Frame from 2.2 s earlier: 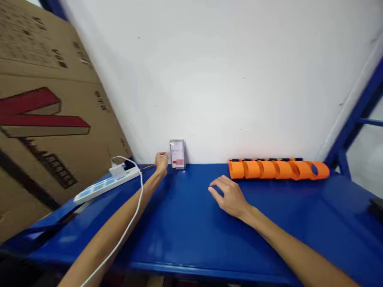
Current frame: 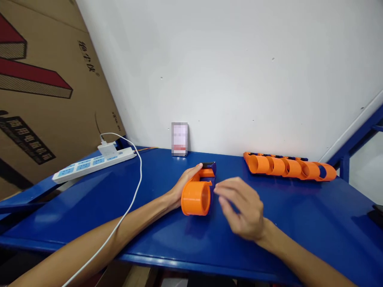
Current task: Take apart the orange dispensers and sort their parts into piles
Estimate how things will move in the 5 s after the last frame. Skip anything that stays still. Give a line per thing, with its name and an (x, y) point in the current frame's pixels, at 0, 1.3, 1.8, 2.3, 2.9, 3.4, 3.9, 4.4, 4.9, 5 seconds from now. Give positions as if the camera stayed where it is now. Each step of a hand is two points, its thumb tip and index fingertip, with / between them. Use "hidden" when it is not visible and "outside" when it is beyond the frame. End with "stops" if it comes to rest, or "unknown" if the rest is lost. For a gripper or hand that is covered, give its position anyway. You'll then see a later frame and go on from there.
orange tape dispenser: (198, 191) (212, 213) (210, 209) (211, 206) (206, 204) (216, 210) (214, 206) (210, 201) (210, 209) (213, 212)
black plastic blade guard: (208, 165) (208, 177) (211, 177) (210, 172) (211, 173) (216, 176) (214, 172) (212, 171) hidden hidden
right hand: (222, 200)/(210, 193) (214, 182)/(217, 182) (218, 182)/(218, 183) (215, 182)/(216, 182) (215, 187)/(219, 184) (218, 189)/(218, 186) (216, 180)/(216, 184) (217, 181)/(219, 181) (216, 184)/(218, 189) (214, 185)/(217, 187)

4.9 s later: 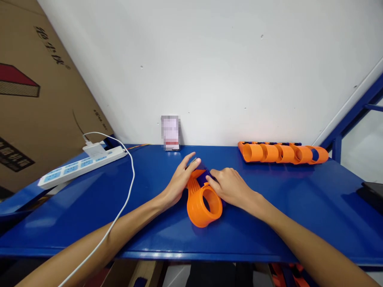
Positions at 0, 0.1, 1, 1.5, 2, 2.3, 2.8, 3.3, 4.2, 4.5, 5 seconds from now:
orange tape dispenser: (203, 200) (206, 203) (208, 202) (215, 197) (189, 176) (197, 191) (203, 209) (207, 204) (198, 188) (198, 206) (201, 211)
large dark blue plastic plate: hidden hidden hidden (211, 175) (225, 185) (229, 173) stops
small dark blue plastic piece: hidden hidden hidden hidden hidden hidden hidden (211, 170) (235, 151) (230, 161) (227, 168)
black plastic blade guard: hidden hidden hidden hidden hidden hidden (201, 173) (203, 168) (193, 156) (207, 171) (206, 173)
right hand: (209, 175)/(212, 180) (208, 177)/(211, 178) (209, 176)/(211, 181) (213, 172)/(215, 180) (218, 179)/(216, 173) (232, 159)/(230, 159) (204, 181)/(201, 173) (210, 174)/(212, 176) (235, 151)/(234, 158) (233, 161)/(231, 163) (212, 175)/(210, 170)

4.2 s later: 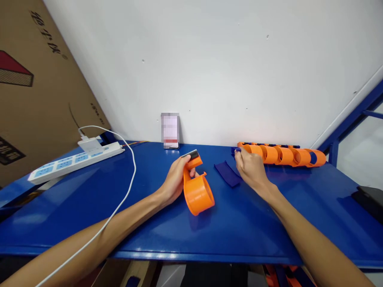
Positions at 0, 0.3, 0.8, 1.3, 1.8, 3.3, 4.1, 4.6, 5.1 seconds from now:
orange tape dispenser: (197, 187) (197, 206) (200, 210) (195, 181) (192, 202) (184, 175) (200, 155) (203, 151) (203, 151)
small dark blue plastic piece: (235, 151) (230, 160) (226, 168) (223, 175) stops
black plastic blade guard: (193, 155) (207, 170) (206, 172) (219, 165) (219, 178) stops
silver metal blade: hidden hidden hidden (193, 153) (210, 167) (245, 165) (269, 186) stops
left hand: (193, 156)/(194, 165) (204, 167)/(204, 177) (208, 171)/(206, 178) (195, 155)/(196, 162) (208, 168)/(205, 180) (190, 160)/(187, 156) (196, 163)/(194, 144) (207, 180)/(215, 171) (209, 184)/(218, 171)
right hand: (235, 151)/(233, 157) (233, 161)/(230, 163) (212, 175)/(210, 169) (222, 168)/(223, 167) (220, 164)/(220, 169) (233, 168)/(245, 170) (248, 159)/(252, 164) (230, 170)/(226, 163) (238, 173)/(232, 172)

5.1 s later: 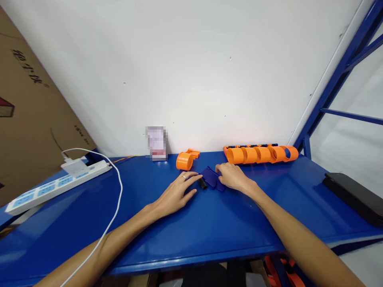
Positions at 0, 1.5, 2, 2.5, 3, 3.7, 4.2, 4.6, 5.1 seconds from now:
orange tape dispenser: (187, 159) (186, 160) (175, 159) stops
orange tape dispenser: (234, 155) (234, 155) (227, 156) (226, 146) (213, 147) (216, 148) stops
smartphone: (157, 143) (157, 143) (157, 143) (157, 143) (157, 143) (144, 138) (125, 141) (126, 139) (123, 143)
left hand: (195, 189)/(203, 176) (186, 170)/(183, 153) (173, 167)/(177, 156) (166, 157)/(164, 148) (153, 153)/(142, 146) (155, 148)/(140, 144) (138, 147)/(120, 145) (140, 145)/(117, 138) (181, 162)/(175, 154)
right hand: (223, 176)/(218, 176) (233, 153)/(238, 150) (230, 154)/(234, 150) (226, 150)/(234, 149) (214, 156)/(223, 158) (216, 154)/(226, 157) (218, 153)/(228, 155) (217, 153)/(228, 156) (216, 155)/(225, 157)

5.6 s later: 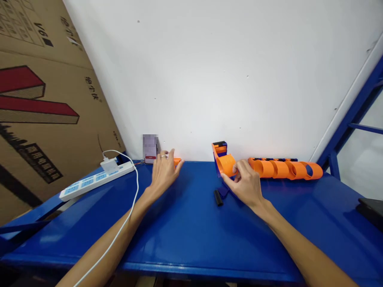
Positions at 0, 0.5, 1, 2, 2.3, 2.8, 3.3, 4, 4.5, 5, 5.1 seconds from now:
orange tape dispenser: (176, 163) (168, 167) stops
orange tape dispenser: (224, 161) (200, 180) (213, 205) (202, 214) (199, 215) (200, 213) (197, 207) (193, 199) (196, 200) stops
large dark blue plastic plate: hidden hidden hidden (222, 218) (220, 215) (221, 212) (218, 201) (240, 189) (238, 189) stops
left hand: (183, 161)/(176, 151) (197, 166)/(200, 165) (211, 180)/(219, 182) (209, 179)/(207, 183) stops
right hand: (225, 172)/(235, 175) (205, 201)/(212, 199) (217, 181)/(218, 176) (214, 188)/(215, 192) (212, 187)/(214, 194) (211, 187)/(213, 194) (213, 183)/(215, 189) (238, 168)/(237, 169) (242, 180)/(242, 183) (240, 181)/(239, 182) (241, 181)/(239, 183)

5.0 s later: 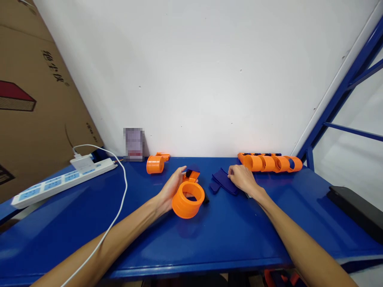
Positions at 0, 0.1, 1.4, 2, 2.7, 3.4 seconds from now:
orange tape dispenser: (189, 195) (189, 195) (206, 206) (208, 211) (211, 211) (195, 204)
small dark blue plastic piece: (193, 169) (194, 169) (208, 175) (208, 175) (205, 174) (213, 181)
left hand: (188, 168)/(195, 173) (189, 169)/(196, 174) (204, 177)/(200, 180) (204, 173)/(199, 182) (201, 171)/(199, 181) (204, 180)/(197, 183)
right hand: (231, 175)/(229, 176) (232, 175)/(230, 177) (208, 179)/(205, 167) (210, 178)/(207, 175) (207, 177)/(203, 169) (201, 188)/(199, 184)

